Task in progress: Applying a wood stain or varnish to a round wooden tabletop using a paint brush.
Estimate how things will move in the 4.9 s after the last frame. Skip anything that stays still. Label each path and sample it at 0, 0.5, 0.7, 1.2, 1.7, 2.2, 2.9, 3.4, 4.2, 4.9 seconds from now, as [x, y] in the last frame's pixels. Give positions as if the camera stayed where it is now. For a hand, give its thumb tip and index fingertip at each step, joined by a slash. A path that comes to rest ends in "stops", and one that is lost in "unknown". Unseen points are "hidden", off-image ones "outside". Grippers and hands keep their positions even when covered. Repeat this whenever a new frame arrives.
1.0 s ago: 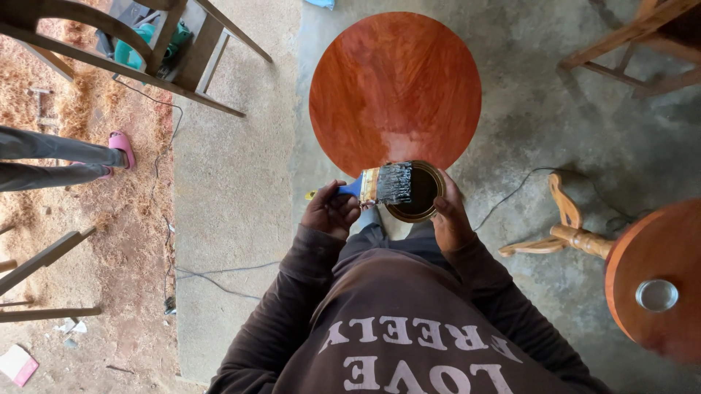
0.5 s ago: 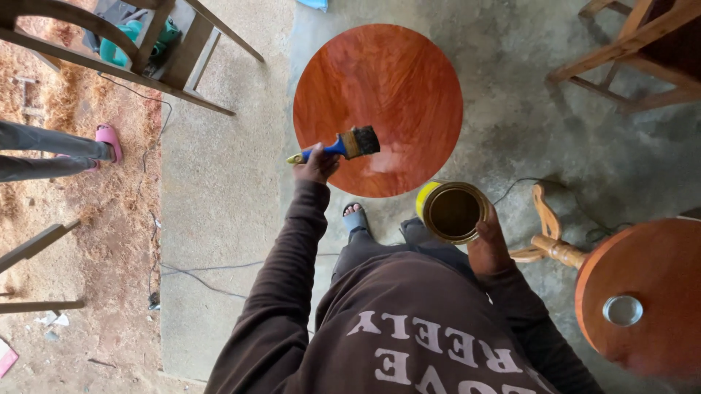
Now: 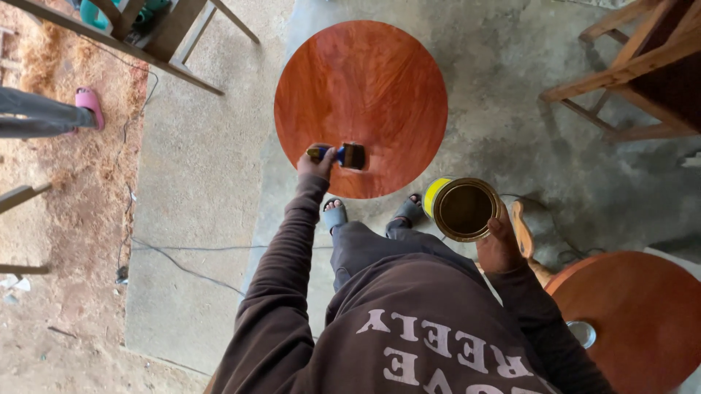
blue-handled paint brush: [340, 155] [387, 167] [387, 166] [339, 133] [369, 176] [356, 175] [316, 165] [360, 198] [387, 201] [388, 148]
yellow and green varnish can: [462, 208] [461, 201] [458, 200] [448, 204] [458, 202] [466, 197] [459, 196] [454, 193] [465, 191] [483, 191]
left hand: [334, 148]/[332, 149] [393, 169]/[390, 158] [389, 168]/[383, 165] [344, 135]/[338, 136] [368, 181]/[367, 172] [360, 185]/[363, 167] [321, 171]/[316, 168] [361, 208]/[360, 200] [392, 207]/[392, 194] [396, 144]/[391, 142]
right hand: [490, 221]/[485, 190] [489, 215]/[484, 186] [486, 215]/[479, 187] [476, 221]/[470, 195] [487, 218]/[476, 193] [497, 214]/[486, 186] [489, 212]/[478, 184] [482, 207]/[473, 181] [494, 207]/[481, 179] [515, 210]/[501, 181]

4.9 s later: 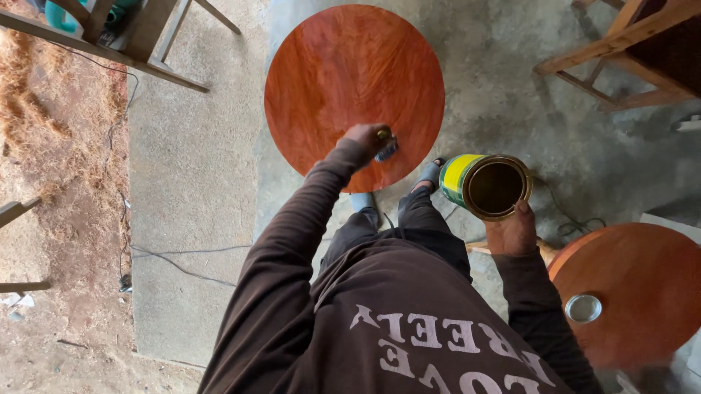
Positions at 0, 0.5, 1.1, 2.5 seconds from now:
blue-handled paint brush: [386, 143] [378, 127] [360, 118] [338, 146]
yellow and green varnish can: [486, 185] [492, 182] [488, 180] [468, 176]
left hand: [393, 140]/[388, 137] [384, 141]/[389, 125] [363, 121]/[362, 118] [344, 158]/[346, 151]
right hand: [521, 203]/[504, 173] [527, 198]/[511, 171] [523, 198]/[506, 168] [500, 190]/[487, 160]

